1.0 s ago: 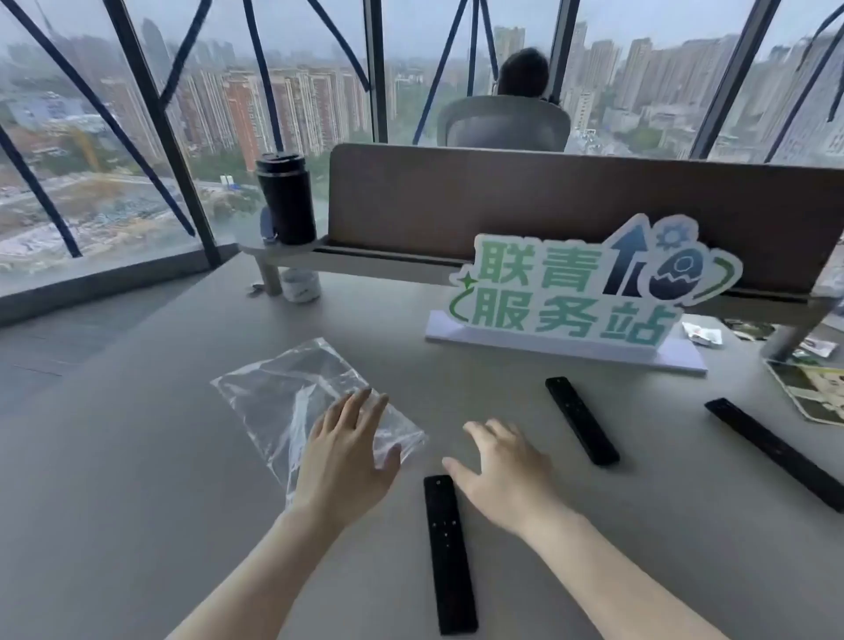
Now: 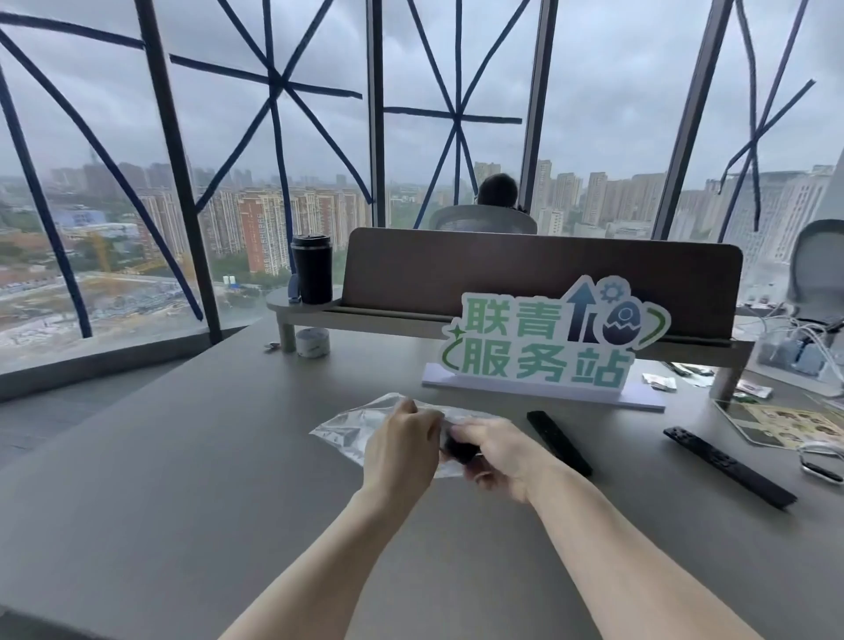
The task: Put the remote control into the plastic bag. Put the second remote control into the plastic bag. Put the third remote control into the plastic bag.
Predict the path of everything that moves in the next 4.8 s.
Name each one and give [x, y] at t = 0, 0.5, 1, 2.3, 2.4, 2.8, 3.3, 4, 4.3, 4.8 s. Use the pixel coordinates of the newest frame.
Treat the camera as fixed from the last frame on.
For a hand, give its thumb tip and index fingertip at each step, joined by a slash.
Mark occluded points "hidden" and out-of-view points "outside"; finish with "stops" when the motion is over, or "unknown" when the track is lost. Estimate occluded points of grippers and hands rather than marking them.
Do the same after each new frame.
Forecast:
clear plastic zip bag: [376, 430] [416, 442] [426, 436] [493, 462] [498, 466] [501, 469] [493, 476] [476, 480] [494, 464] [551, 457]
black remote control: [458, 446] [493, 482] [493, 482] [493, 482] [493, 482] [493, 482] [493, 482] hidden hidden hidden
black remote control: [559, 442] [558, 442] [578, 433] [502, 487] [502, 487] [502, 487] [502, 487] [502, 487] hidden hidden
long black remote control: [728, 466] [728, 466] [728, 466] [719, 463] [716, 466] [708, 463] [609, 492] [456, 448] hidden hidden
left hand: [433, 424]/[436, 433] [428, 455]/[452, 426] [476, 423]/[474, 443] [501, 426]/[508, 438] [512, 429]/[517, 440] [519, 430]/[524, 437] [506, 429]/[515, 442] [482, 500]/[495, 464] [422, 460]/[445, 451] [453, 330]/[474, 323]
right hand: [450, 433]/[440, 444] [579, 450]/[599, 448] [608, 444]/[620, 456] [742, 504]/[756, 501] [743, 508]/[757, 500] [701, 486]/[736, 491] [634, 485]/[667, 504] [542, 484]/[542, 493] [571, 446]/[561, 442] [629, 329]/[623, 341]

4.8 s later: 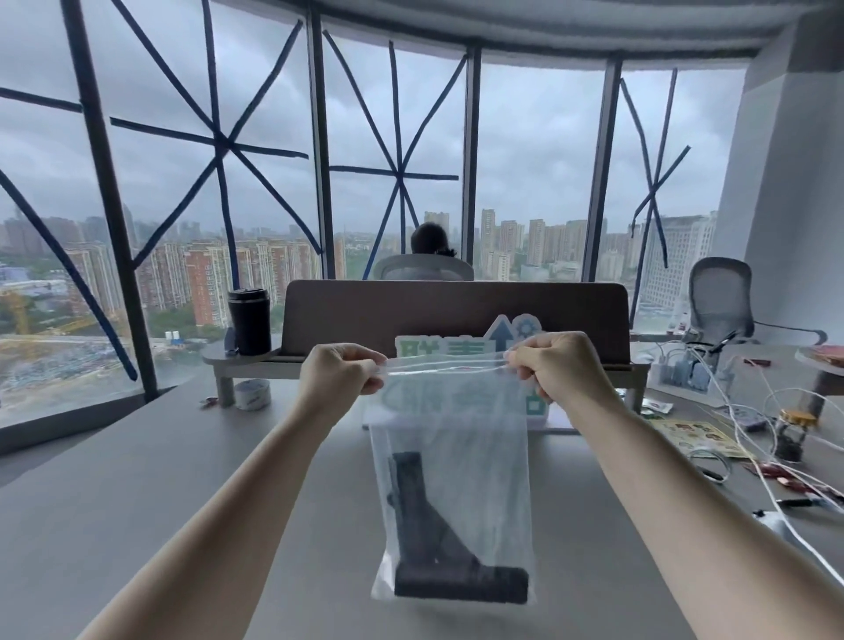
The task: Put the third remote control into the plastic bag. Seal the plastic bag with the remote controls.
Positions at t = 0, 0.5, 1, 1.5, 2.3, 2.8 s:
clear plastic zip bag: [455, 478] [483, 497] [499, 494] [497, 493] [403, 456] [367, 459]
left hand: [368, 371]/[385, 363] [395, 385]/[398, 386] [445, 376]/[443, 383] [439, 373]/[438, 381] [334, 357]/[334, 366] [294, 360]/[299, 363]
right hand: [514, 360]/[510, 370] [552, 369]/[566, 383] [448, 377]/[456, 383] [447, 372]/[454, 383] [483, 375]/[490, 387] [429, 344]/[437, 358]

